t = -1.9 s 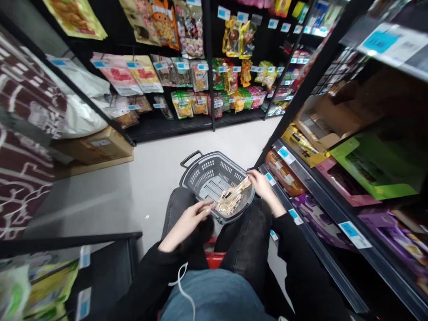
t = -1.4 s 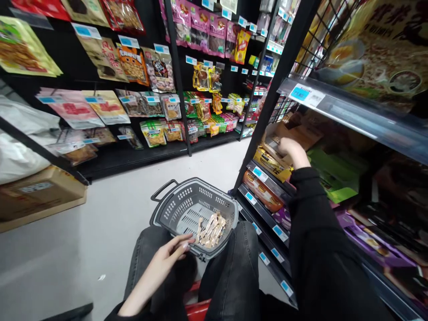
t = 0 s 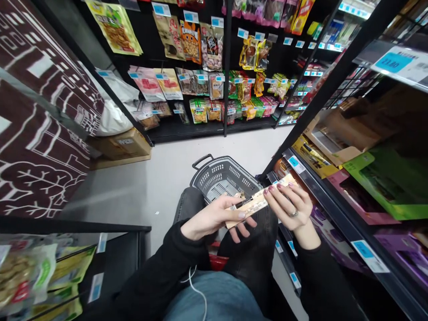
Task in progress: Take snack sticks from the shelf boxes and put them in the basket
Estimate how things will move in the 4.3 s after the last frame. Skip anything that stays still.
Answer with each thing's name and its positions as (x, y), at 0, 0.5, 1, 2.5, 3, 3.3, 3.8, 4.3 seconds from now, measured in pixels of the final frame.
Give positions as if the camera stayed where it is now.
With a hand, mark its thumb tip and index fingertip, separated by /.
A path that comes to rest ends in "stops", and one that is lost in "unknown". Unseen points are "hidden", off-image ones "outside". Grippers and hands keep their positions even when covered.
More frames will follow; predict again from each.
beige snack stick: (259, 201) (257, 207) (249, 197) hidden hidden hidden hidden hidden
beige snack stick: hidden hidden hidden (340, 114) (233, 220) (236, 234) (248, 239) (248, 189)
left hand: (247, 217)/(253, 214) (239, 217)/(247, 209) (234, 209)/(237, 189) (229, 216)/(231, 207) (234, 225)/(236, 219) (228, 234)/(232, 228) (227, 240)/(233, 241) (247, 194)/(245, 188)
right hand: (271, 199)/(261, 197) (300, 189)/(281, 179) (265, 187)/(264, 182) (361, 111)/(357, 119) (235, 227)/(240, 220) (259, 241)/(258, 247) (278, 245)/(263, 234) (307, 238)/(297, 229)

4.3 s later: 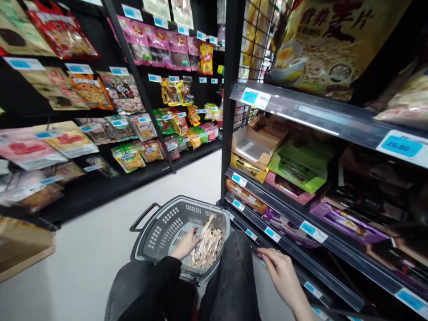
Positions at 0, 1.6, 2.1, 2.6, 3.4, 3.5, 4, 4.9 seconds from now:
green snack stick: hidden hidden (282, 156) (266, 247) (226, 291) (222, 298) (223, 298) (210, 313)
left hand: (205, 235)/(204, 229) (305, 165)/(301, 162) (287, 150)/(285, 147) (263, 267)/(254, 238) (224, 320)/outside (222, 320)/outside outside outside
right hand: (265, 254)/(256, 250) (278, 284)/(268, 279) (271, 279)/(262, 274) (281, 249)/(273, 240) (246, 268)/(249, 282) (245, 270)/(248, 286) (236, 273)/(239, 271) (230, 320)/outside

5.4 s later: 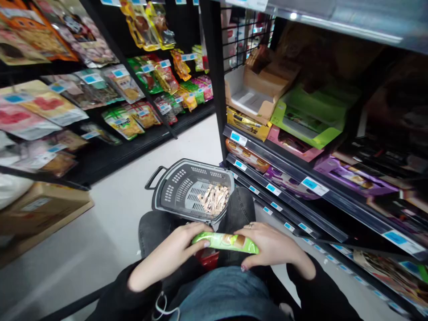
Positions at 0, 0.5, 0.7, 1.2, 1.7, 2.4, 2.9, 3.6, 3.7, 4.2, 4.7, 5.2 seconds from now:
green snack stick: (225, 242) (217, 240) (211, 237) (191, 203) (196, 202) stops
green snack stick: hidden hidden hidden hidden hidden hidden hidden (235, 206) (230, 204) (226, 217) (227, 212) (240, 212)
left hand: (210, 241)/(214, 239) (206, 238)/(211, 232) (192, 233)/(198, 226) (181, 208)/(182, 202) (212, 216)/(215, 213) (212, 224)/(217, 219) (214, 219)/(219, 214) (204, 218)/(218, 203) (203, 215)/(215, 203) (220, 223)/(226, 210) (228, 207)/(225, 215) (223, 266)/(233, 237)
right hand: (241, 270)/(233, 234) (216, 250)/(221, 252) (229, 242)/(232, 250) (255, 208)/(256, 210) (295, 159)/(290, 159) unknown

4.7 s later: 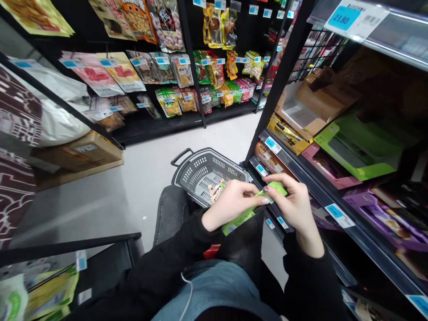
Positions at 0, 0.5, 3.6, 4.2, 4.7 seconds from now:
green snack stick: (254, 207) (267, 210) (227, 187) hidden hidden
green snack stick: hidden hidden hidden (246, 196) (226, 188)
left hand: (268, 201)/(260, 207) (254, 251)/(263, 229) (228, 211)/(228, 209) (241, 179)/(245, 170) (218, 167)/(218, 161)
right hand: (267, 188)/(263, 182) (281, 179)/(275, 177) (373, 128)/(367, 126) (241, 196)/(241, 189) (233, 211)/(232, 210)

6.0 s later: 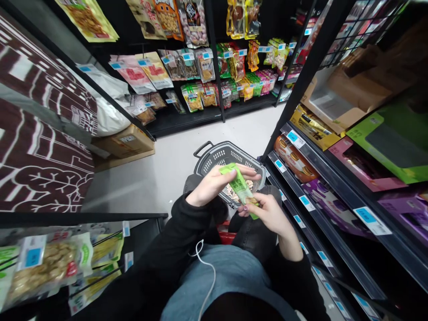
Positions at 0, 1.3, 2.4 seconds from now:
green snack stick: (241, 190) (245, 175) (245, 171)
tan cardboard display box: (340, 98) (343, 92) (368, 92)
left hand: (237, 169)/(252, 171) (255, 190)/(256, 187) (264, 186)/(267, 179)
right hand: (243, 204)/(240, 202) (331, 128)/(334, 120) (384, 125)/(375, 135)

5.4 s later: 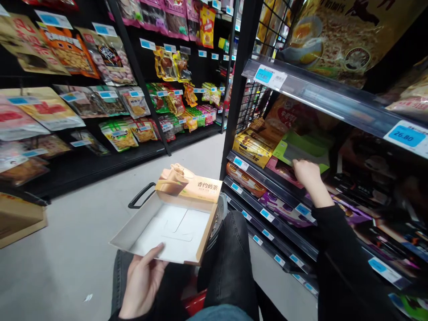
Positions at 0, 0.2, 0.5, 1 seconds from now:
right hand: (296, 165)/(296, 167) (299, 165)/(298, 166) (299, 167)/(298, 168) (285, 178)/(284, 175)

